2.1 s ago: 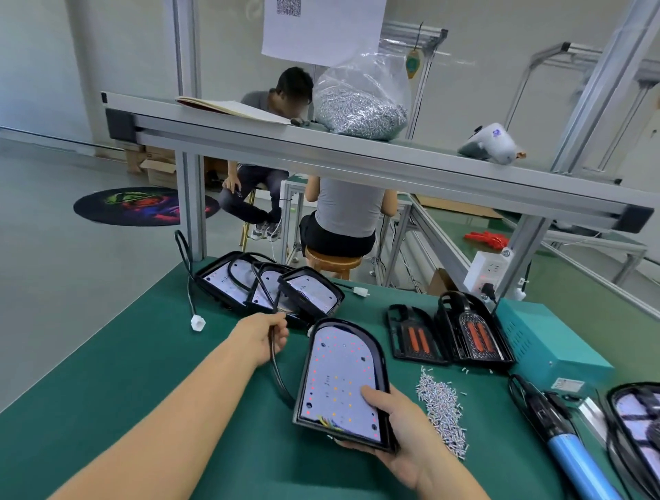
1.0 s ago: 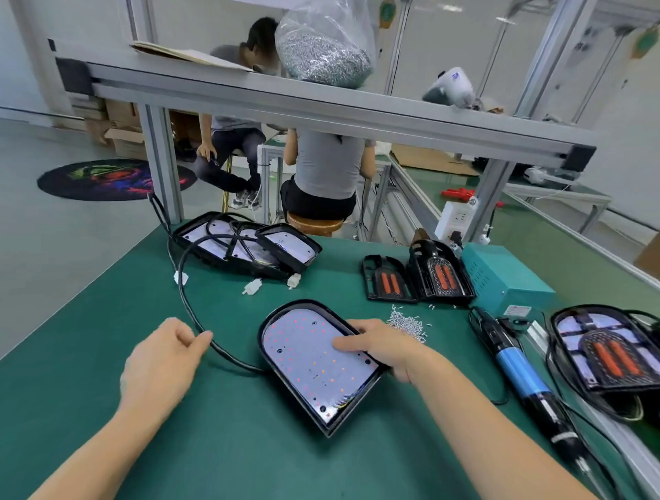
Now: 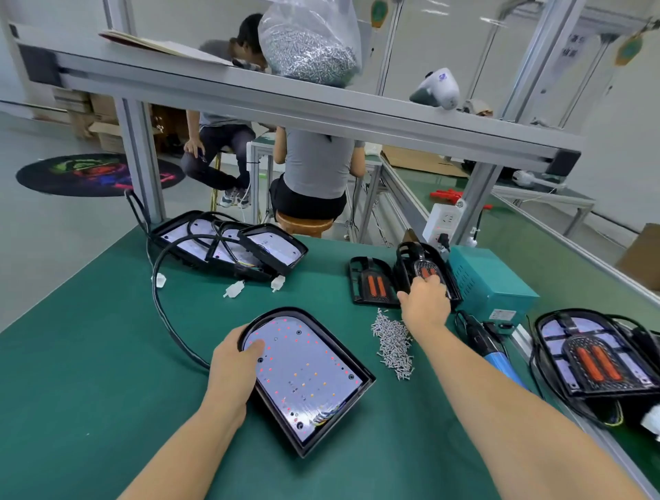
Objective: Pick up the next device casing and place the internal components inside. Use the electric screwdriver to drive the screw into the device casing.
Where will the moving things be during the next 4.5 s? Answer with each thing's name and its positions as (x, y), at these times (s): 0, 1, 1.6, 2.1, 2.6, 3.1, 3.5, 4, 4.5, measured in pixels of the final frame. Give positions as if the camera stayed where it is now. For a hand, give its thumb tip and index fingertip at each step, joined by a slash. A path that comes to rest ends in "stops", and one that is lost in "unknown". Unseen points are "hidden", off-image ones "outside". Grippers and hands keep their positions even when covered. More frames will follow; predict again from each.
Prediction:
black casing with white LED board and cable: (302, 376) (291, 379) (290, 381) (275, 398) (301, 387) (321, 376) stops
black insert with two orange strips: (425, 270) (366, 264) (299, 377) (285, 394) (302, 385) (321, 373) stops
blue and black electric screwdriver: (497, 361) (497, 361) (497, 361) (497, 361) (497, 361) (509, 388) (485, 360) (479, 362) (475, 360)
left hand: (258, 345)/(267, 330) (251, 334)/(252, 347) (244, 315)/(269, 330) (253, 334)/(266, 333) (251, 345)/(254, 330) (365, 309)/(375, 312) (362, 330)/(371, 338) (367, 335)/(376, 342) (367, 339)/(376, 337)
right hand: (401, 290)/(418, 286) (378, 286)/(383, 297) (298, 441)/(310, 440) (312, 377)/(325, 330) (311, 373)/(334, 331) (459, 354)/(466, 343) (481, 371)/(486, 358) (467, 372)/(489, 354) (466, 374)/(483, 361)

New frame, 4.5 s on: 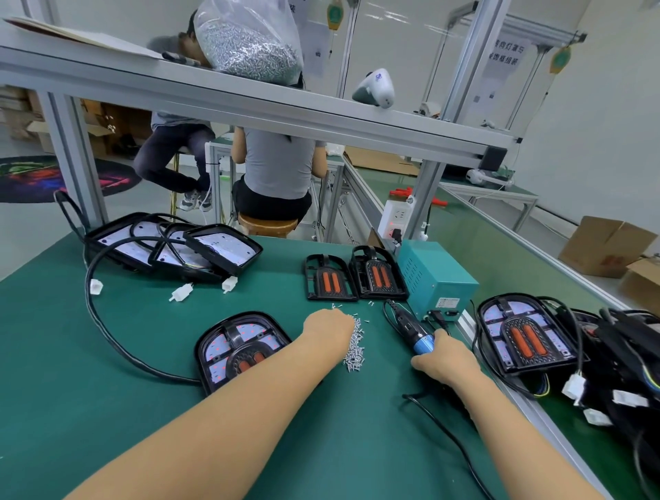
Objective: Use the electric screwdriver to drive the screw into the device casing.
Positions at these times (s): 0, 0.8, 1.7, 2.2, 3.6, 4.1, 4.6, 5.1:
black casing with white LED board and cable: (250, 357) (250, 357) (250, 357) (250, 357) (250, 357) (246, 371) (252, 366) (246, 368)
black insert with two orange strips: (251, 357) (251, 357) (251, 357) (251, 357) (251, 357) (248, 371) (248, 366) (239, 365)
blue and black electric screwdriver: (427, 346) (429, 346) (418, 296) (392, 262) (373, 259) (335, 266) (315, 263) (279, 260)
small silver screw: hidden hidden (290, 310) (280, 325) (270, 318) (253, 334) (253, 329) hidden
left hand: (321, 332)/(332, 331) (316, 334)/(325, 329) (290, 312)/(298, 303) (275, 321)/(279, 318) (263, 313)/(258, 291) (259, 346)/(226, 336) (264, 342)/(233, 318) (261, 346)/(224, 322)
right hand: (418, 360)/(434, 347) (420, 361)/(434, 349) (393, 274)/(395, 263) (394, 223)/(406, 206) (374, 226)/(404, 197) (332, 240)/(366, 210) (318, 240)/(347, 209) (283, 245)/(289, 218)

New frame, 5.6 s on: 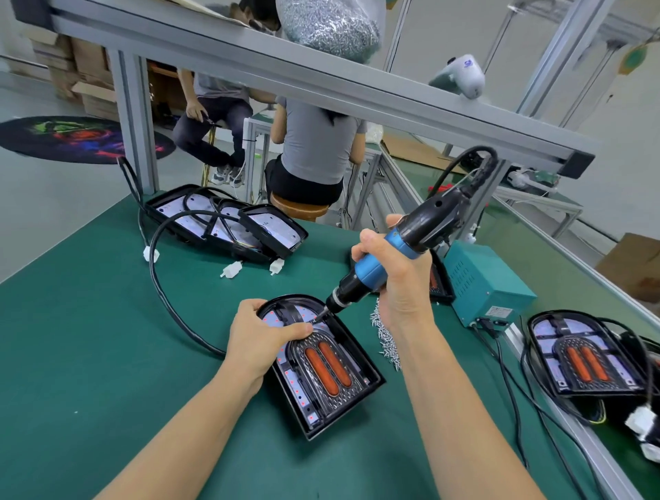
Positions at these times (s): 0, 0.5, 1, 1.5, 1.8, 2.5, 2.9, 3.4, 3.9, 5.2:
black casing with white LED board and cable: (319, 363) (317, 369) (315, 368) (315, 364) (312, 363) (350, 366) (350, 366) (350, 366) (350, 366) (314, 367)
black insert with two orange strips: (323, 364) (322, 371) (320, 370) (322, 365) (318, 363) (387, 381) (387, 381) (387, 381) (387, 381) (331, 379)
blue and black electric screwdriver: (379, 264) (378, 270) (373, 274) (405, 272) (467, 277) (530, 329) (544, 341) (549, 341) (537, 323) (461, 332)
small silver screw: hidden hidden hidden hidden hidden hidden hidden hidden (371, 340) (377, 373)
left hand: (313, 332)/(276, 306) (312, 337)/(273, 309) (316, 337)/(274, 308) (305, 330)/(267, 301) (290, 326)/(258, 304) (382, 331)/(389, 339) (368, 344)/(381, 347) (392, 329)/(397, 336) (364, 348)/(368, 344) (348, 349)/(362, 355)
right hand: (362, 235)/(383, 223) (358, 247)/(372, 233) (353, 251)/(368, 245) (393, 244)/(414, 232) (462, 243)/(483, 240) (528, 293)/(552, 291) (536, 303)/(561, 303) (540, 303)/(567, 299) (534, 287)/(558, 280) (445, 298)/(469, 300)

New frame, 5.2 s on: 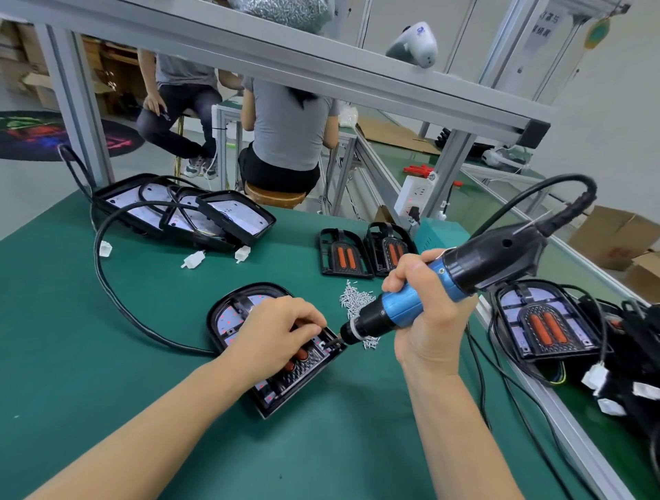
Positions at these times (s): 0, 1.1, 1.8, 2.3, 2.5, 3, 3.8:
black insert with two orange strips: (290, 356) (290, 339) stops
blue and black electric screwdriver: (415, 298) (497, 313) (498, 315) (498, 311) (506, 305) (433, 268) (275, 268)
small silver screw: hidden hidden hidden hidden (359, 301) (298, 306) hidden
left hand: (314, 326)/(327, 331) (336, 307)/(344, 316) (352, 320)/(355, 321) (360, 308)/(357, 312) (352, 296)/(358, 296) (293, 310)/(299, 311) (215, 325)/(217, 329)
right hand: (399, 265)/(420, 265) (494, 278)/(519, 272) (494, 280)/(518, 276) (493, 274)/(517, 268) (501, 267)/(527, 263) (426, 232)/(450, 224) (261, 234)/(266, 226)

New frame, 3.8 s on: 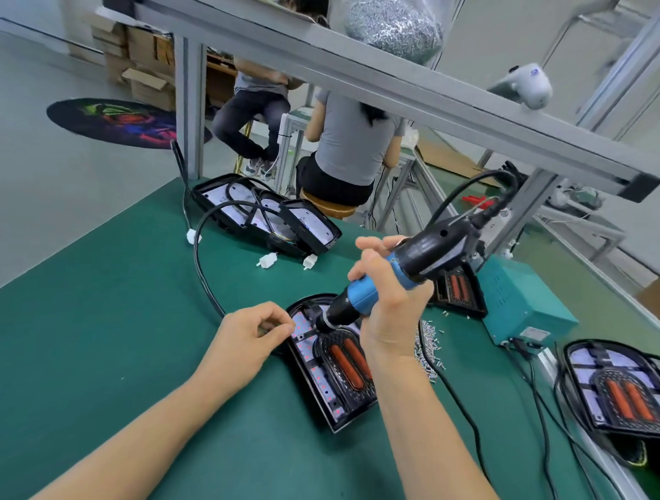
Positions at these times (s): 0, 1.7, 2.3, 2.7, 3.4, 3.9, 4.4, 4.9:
black casing with white LED board and cable: (334, 359) (334, 359) (334, 359) (347, 363) (335, 356) (333, 360) (344, 358) (339, 360)
black insert with two orange strips: (343, 360) (343, 360) (343, 360) (359, 362) (342, 358) (341, 363) stops
blue and black electric screwdriver: (373, 288) hidden hidden (552, 375) (445, 386) (487, 375) (573, 372) (509, 376)

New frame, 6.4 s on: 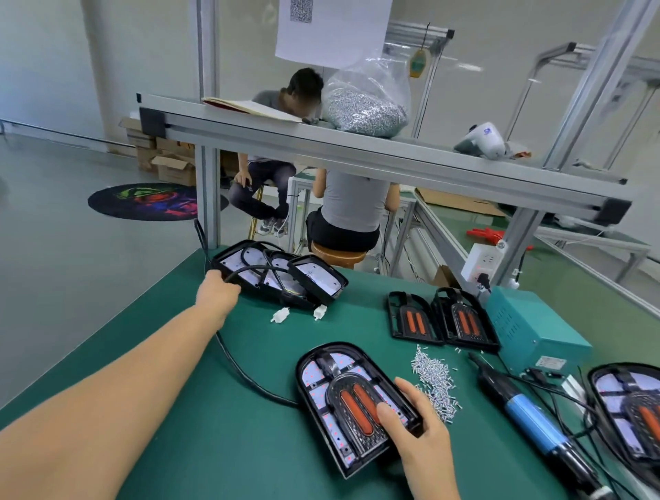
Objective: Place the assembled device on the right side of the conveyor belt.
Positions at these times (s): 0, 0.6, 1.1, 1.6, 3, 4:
black casing with white LED board and cable: (355, 405) (354, 401) (359, 397) (345, 395) outside outside
black insert with two orange strips: (357, 406) (361, 402) (365, 400) (350, 397) (659, 434) outside
left hand: (232, 289)/(231, 285) (265, 301)/(264, 305) (326, 466)/(331, 454) (316, 477)/(317, 443) (595, 392)/(592, 337) outside
right hand: (374, 417)/(385, 387) (389, 393)/(385, 378) (372, 351)/(366, 373) (357, 386)/(356, 392) outside outside

